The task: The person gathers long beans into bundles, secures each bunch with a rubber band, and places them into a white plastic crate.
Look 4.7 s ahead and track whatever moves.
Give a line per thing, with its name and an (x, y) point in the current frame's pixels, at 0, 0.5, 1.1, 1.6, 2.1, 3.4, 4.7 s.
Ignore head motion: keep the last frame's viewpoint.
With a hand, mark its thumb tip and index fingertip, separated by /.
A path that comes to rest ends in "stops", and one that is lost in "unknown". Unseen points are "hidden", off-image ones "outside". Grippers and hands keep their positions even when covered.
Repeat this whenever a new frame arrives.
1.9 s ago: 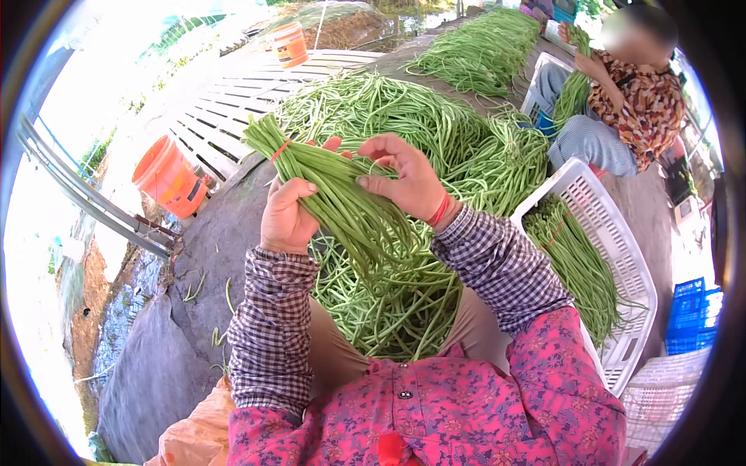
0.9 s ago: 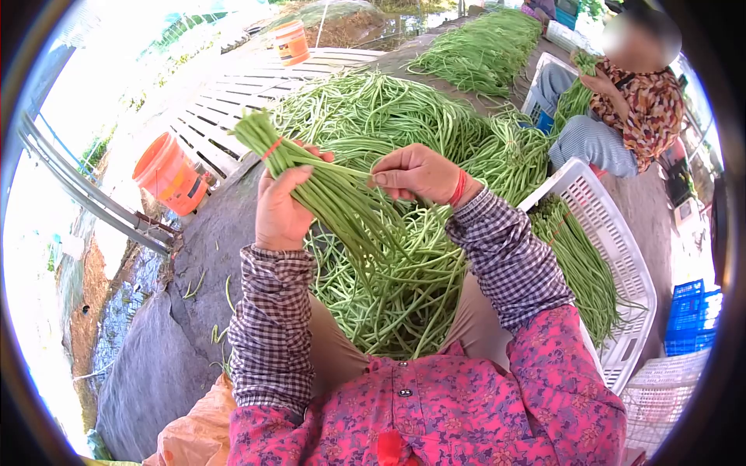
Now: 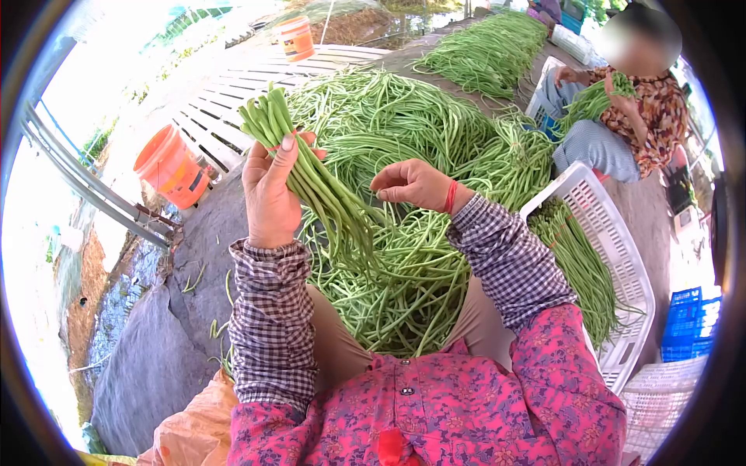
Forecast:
banded bundle of long beans: (317, 189) (330, 184) (319, 192) (351, 206) (373, 167) (447, 107) (487, 123)
single long green bean: hidden hidden hidden hidden hidden (390, 175) (428, 124)
left hand: (289, 137)/(294, 131) (280, 139)/(289, 137) (303, 153)/(305, 138) (363, 160)/(361, 154) (345, 163)/(337, 127) (372, 212)/(372, 185) (403, 175)/(409, 158)
right hand: (378, 195)/(373, 188) (345, 191)/(343, 175) (360, 188)/(345, 171) (387, 132)/(382, 105) (365, 144)/(354, 139) outside/(447, 8) (515, 6)/(497, 18)

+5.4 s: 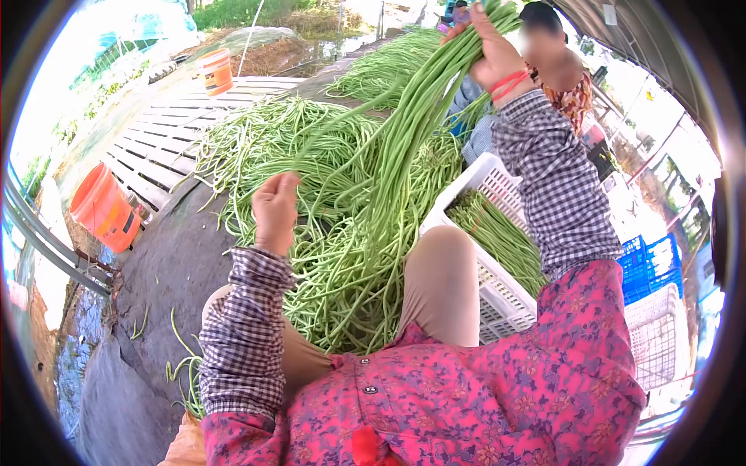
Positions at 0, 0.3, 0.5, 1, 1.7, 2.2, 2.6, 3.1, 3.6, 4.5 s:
banded bundle of long beans: (414, 116) (446, 110) (463, 108) (478, 122) (495, 128) (505, 124) (504, 130) (503, 130) (502, 130) (572, 252)
single long green bean: (332, 122) (312, 218) (288, 176) (339, 196) (318, 173) (323, 167) (336, 176) (329, 186) (328, 183) (327, 178)
left hand: (292, 175)/(298, 180) (301, 166)/(297, 194) (352, 187)/(356, 172) (371, 206)/(374, 217) (390, 202)/(399, 194) (384, 219)/(392, 224) (390, 228)/(399, 232) (395, 234)/(401, 238) (342, 185)/(351, 212) (321, 212)/(320, 226)
right hand: (475, 9)/(462, 18) (502, 4)/(492, 8) outside outside/(552, 4) outside outside outside outside outside (557, 223)/(558, 215)

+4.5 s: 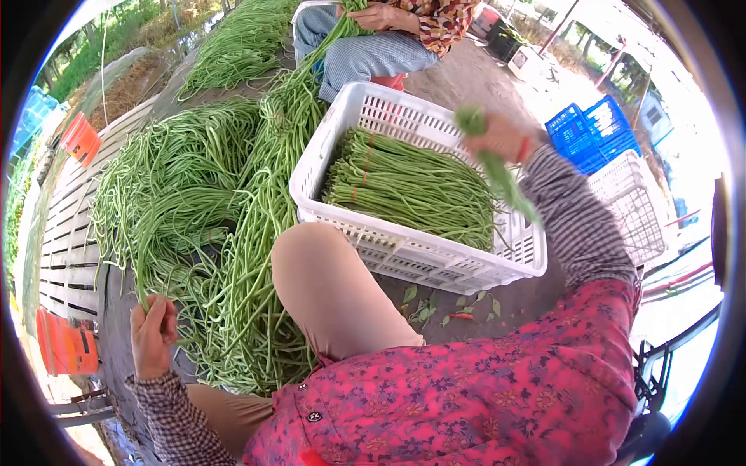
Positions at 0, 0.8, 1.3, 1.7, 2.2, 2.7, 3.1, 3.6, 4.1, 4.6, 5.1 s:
banded bundle of long beans: (499, 175) (405, 191) (397, 194) (399, 192) hidden hidden hidden hidden hidden hidden hidden
thick banded bundle of long beans: hidden hidden hidden (171, 272) (171, 272) (171, 272) (171, 264) (194, 248) (192, 278) (154, 289) (148, 295)
single long green bean: (142, 256) (151, 268) (154, 281) (179, 288) hidden hidden hidden hidden hidden hidden hidden
curved long green bean: hidden hidden hidden hidden hidden hidden hidden hidden hidden (167, 285) (105, 279)
left hand: (157, 297)/(166, 310) (168, 304)/(175, 315) (175, 304)/(184, 318) (182, 313)/(196, 334) (216, 362)/(212, 345) (171, 289)/(176, 277) (188, 284)/(190, 274) (165, 267)/(159, 250) (164, 299)/(154, 268) (138, 307)/(113, 273) (94, 293)/(80, 285)
right hand: (463, 144)/(461, 130) (336, 217)/(339, 202) (350, 223)/(348, 209) (358, 225)/(355, 214) (246, 206)/(235, 188) (189, 311)/(181, 299) (194, 310)/(189, 299) (218, 313)/(213, 299) (165, 302)/(144, 265) (186, 285)/(183, 279) (116, 287)/(118, 288)

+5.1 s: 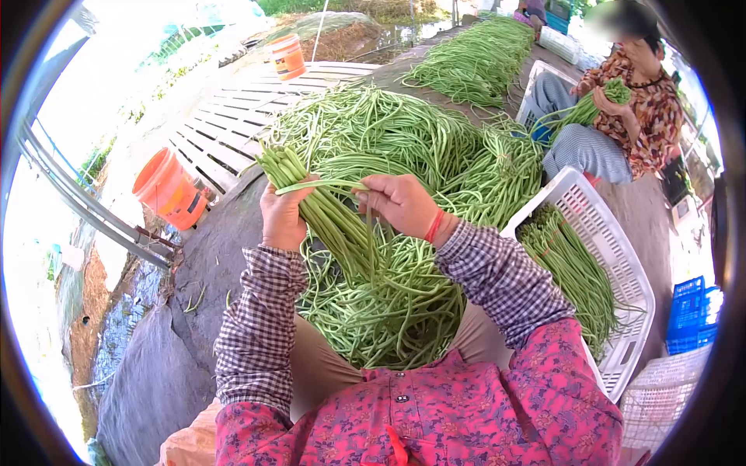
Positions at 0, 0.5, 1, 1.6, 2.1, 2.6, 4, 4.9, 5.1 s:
thick banded bundle of long beans: (330, 219) (312, 207) (322, 208) (317, 219) (327, 222) (322, 206) (314, 209) (300, 221) (290, 219)
small handful of long beans: hidden hidden hidden hidden hidden (334, 195) (363, 186) (395, 211) (409, 193)
left hand: (315, 184)/(299, 166) (271, 164)/(279, 154) (280, 172)/(307, 148) (300, 193)/(299, 167) (305, 174)/(309, 169) (295, 163)/(297, 157) (286, 173)/(278, 163) (244, 188)/(244, 185) (222, 191)/(223, 188)
right hand: (363, 199)/(358, 200) (402, 272)/(387, 260) (345, 227)/(329, 202) (333, 220)/(346, 211) (334, 221)/(342, 222) (321, 221)/(331, 206) (337, 212)/(345, 208) (378, 215)/(383, 225) (419, 137)/(409, 156)

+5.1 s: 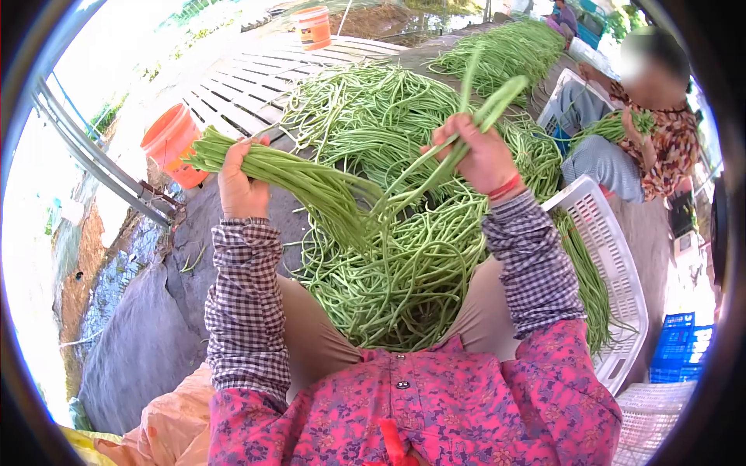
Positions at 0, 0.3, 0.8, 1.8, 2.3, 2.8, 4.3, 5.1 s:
thick banded bundle of long beans: (305, 184) (294, 181) (289, 179) (354, 172) (339, 172) (344, 175) (317, 168) (340, 174)
small handful of long beans: (443, 169) (477, 125) (479, 163) hidden hidden hidden hidden hidden
left hand: (244, 143)/(244, 139) (229, 147)/(228, 147) (234, 151)/(234, 146) (371, 157)/(352, 139) (325, 139)/(318, 115) (304, 131)/(325, 123) (259, 128)/(271, 123) (294, 130)/(322, 127)
right hand: (462, 115)/(449, 132) (572, 47)/(565, 55) (467, 165)/(454, 148) (350, 206)/(365, 175) (367, 171)/(374, 157) (361, 183)/(364, 175) (414, 145)/(416, 162) (390, 151)/(377, 167)

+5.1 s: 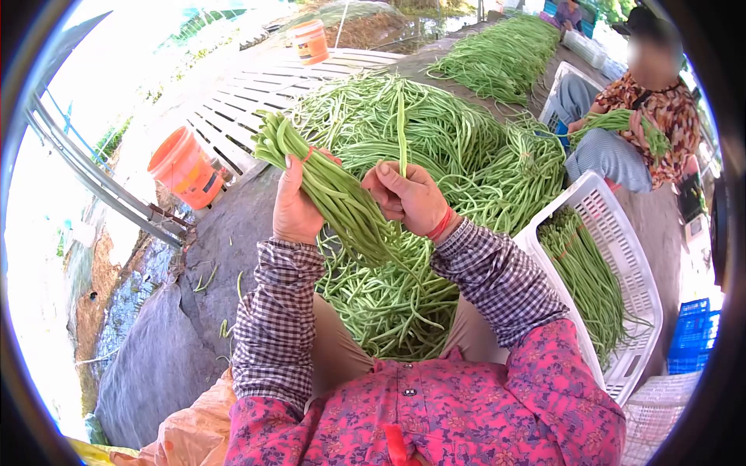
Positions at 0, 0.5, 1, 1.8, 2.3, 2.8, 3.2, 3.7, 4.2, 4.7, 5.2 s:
thick banded bundle of long beans: (335, 196) (342, 203) (337, 199) (340, 199) (340, 199) (355, 210) (354, 216) (355, 217) (357, 216) (341, 197) (344, 203)
single pale green long bean: (403, 151) (423, 141) (373, 178) (370, 191) (400, 158) (368, 171) (367, 176) (370, 184) (385, 165) (372, 175) (372, 172)
left hand: (286, 156)/(314, 150) (295, 158)/(334, 151) (280, 156)/(319, 145) (331, 174)/(330, 153) (318, 166)/(327, 150) (356, 177)/(350, 160) (353, 179)/(353, 164) (332, 169)/(344, 166) (354, 195)/(358, 168) (314, 171)/(315, 142) (329, 175)/(350, 156)
right hand: (381, 169)/(370, 186) (396, 154)/(389, 169) (364, 204)/(364, 186) (359, 211)/(357, 212) (378, 173)/(371, 176) (347, 207)/(359, 178) (356, 205)/(362, 181) (360, 216)/(350, 195) (364, 207)/(364, 193) (361, 215)/(354, 190) (359, 198)/(344, 189)

